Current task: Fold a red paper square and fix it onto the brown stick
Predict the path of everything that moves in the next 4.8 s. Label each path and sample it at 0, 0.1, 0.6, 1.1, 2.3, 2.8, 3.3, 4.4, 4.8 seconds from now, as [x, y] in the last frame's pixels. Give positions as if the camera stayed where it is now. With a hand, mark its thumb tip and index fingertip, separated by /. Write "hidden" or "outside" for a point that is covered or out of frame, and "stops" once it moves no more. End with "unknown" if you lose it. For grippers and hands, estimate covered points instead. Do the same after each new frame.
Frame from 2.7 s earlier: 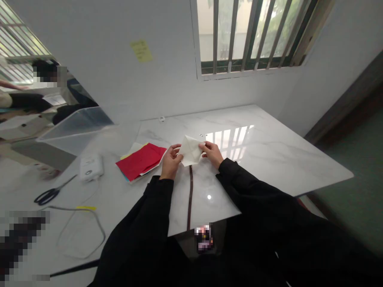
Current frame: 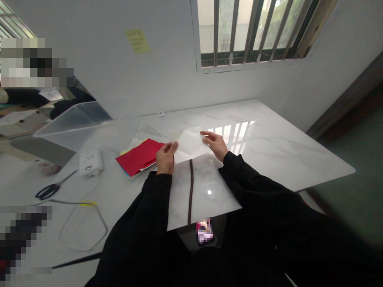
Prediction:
white folded paper: [189, 144] [190, 144] [190, 143] [191, 142] [231, 131] stops
red paper square: [139, 156] [139, 156] [139, 156] [139, 156] [139, 156] [139, 156] hidden [136, 127] [186, 142]
right hand: [202, 140]/[200, 133] [203, 139]/[201, 133] [203, 136]/[204, 132] [202, 138]/[202, 134] [227, 138]/[228, 130] [216, 139]/[217, 132] [203, 140]/[202, 140] [204, 138]/[203, 139] [205, 136]/[203, 141]

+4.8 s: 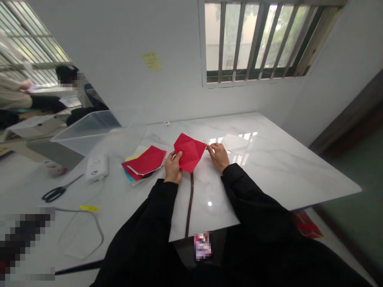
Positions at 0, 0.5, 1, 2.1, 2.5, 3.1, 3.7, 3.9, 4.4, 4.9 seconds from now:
red paper square: [189, 152] [191, 157] [191, 158] [194, 158] [194, 158] [194, 158] [195, 158] stops
left hand: [182, 152]/[178, 151] [188, 157]/[185, 153] [189, 157]/[186, 154] [190, 157]/[191, 155] [190, 157]/[191, 157] [191, 157]/[191, 158] [191, 157]/[192, 159] [192, 157]/[192, 159] [193, 157]/[193, 158] [187, 154]/[186, 158]
right hand: [208, 146]/[206, 151] [202, 151]/[207, 155] [199, 154]/[197, 157] [197, 157]/[197, 157] [197, 157]/[197, 157] [196, 159]/[196, 158] [195, 159]/[196, 159] stops

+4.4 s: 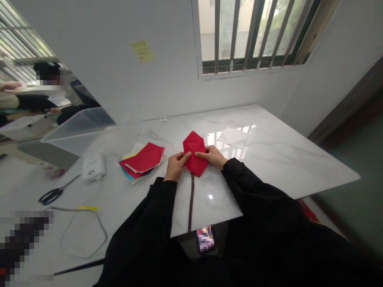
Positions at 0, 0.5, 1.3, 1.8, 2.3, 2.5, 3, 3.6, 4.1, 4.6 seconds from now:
red paper square: [195, 153] [195, 156] [198, 150] [199, 149] [201, 145] [201, 145] [199, 145] [195, 146] stops
left hand: [191, 152]/[192, 153] [186, 149]/[185, 153] [190, 151]/[190, 156] [193, 153]/[191, 160] [190, 153]/[190, 153] [193, 159]/[190, 144] [199, 160]/[198, 157] [195, 154]/[184, 142] [192, 153]/[185, 145] [193, 153]/[187, 149]
right hand: [194, 155]/[195, 155] [193, 157]/[195, 157] [196, 151]/[197, 150] [198, 147]/[199, 148] [200, 144]/[201, 145] [200, 144]/[200, 145] [197, 147]/[197, 149] [193, 150]/[193, 151] [195, 148]/[196, 152] [192, 155]/[196, 158]

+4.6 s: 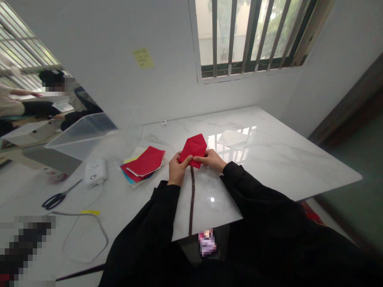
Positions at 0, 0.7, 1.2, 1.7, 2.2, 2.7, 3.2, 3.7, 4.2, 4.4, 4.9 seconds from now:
right hand: [192, 158]/[197, 161] [195, 154]/[199, 158] [194, 154]/[199, 157] [202, 146]/[205, 148] [198, 149]/[200, 151] [196, 156]/[196, 158] stops

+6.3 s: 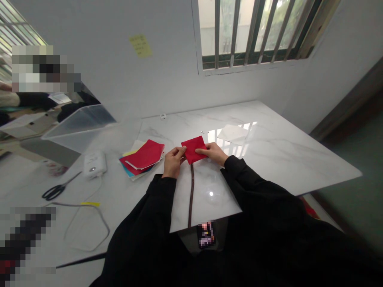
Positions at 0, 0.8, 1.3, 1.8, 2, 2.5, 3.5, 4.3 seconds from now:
red paper square: [194, 149] [193, 151] [192, 151] [194, 153] [188, 150] [185, 148] [185, 151] [187, 151]
left hand: [187, 147]/[185, 151] [190, 148]/[189, 148] [195, 152]/[193, 151] [195, 152]/[194, 153] [190, 149]/[190, 150] [186, 148]/[185, 148] [185, 150]/[185, 152] [187, 150]/[186, 150]
right hand: [195, 151]/[196, 152] [194, 152]/[195, 153] [194, 150]/[194, 152] [200, 140]/[201, 150] [194, 148]/[201, 159] [196, 148]/[198, 156] [205, 134]/[204, 136] [205, 143]/[206, 143]

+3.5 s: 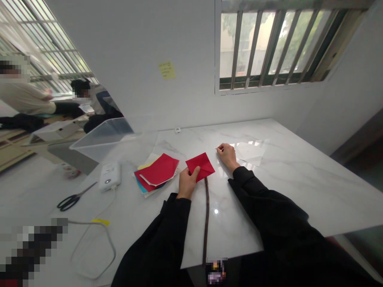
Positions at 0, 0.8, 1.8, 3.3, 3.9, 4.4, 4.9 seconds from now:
left hand: [200, 165]/[199, 167] [202, 166]/[200, 165] [208, 168]/[206, 165] stops
right hand: [218, 149]/[218, 150] [220, 159]/[221, 159] [209, 169]/[208, 169] [207, 169]/[211, 153] [207, 169]/[207, 163] stops

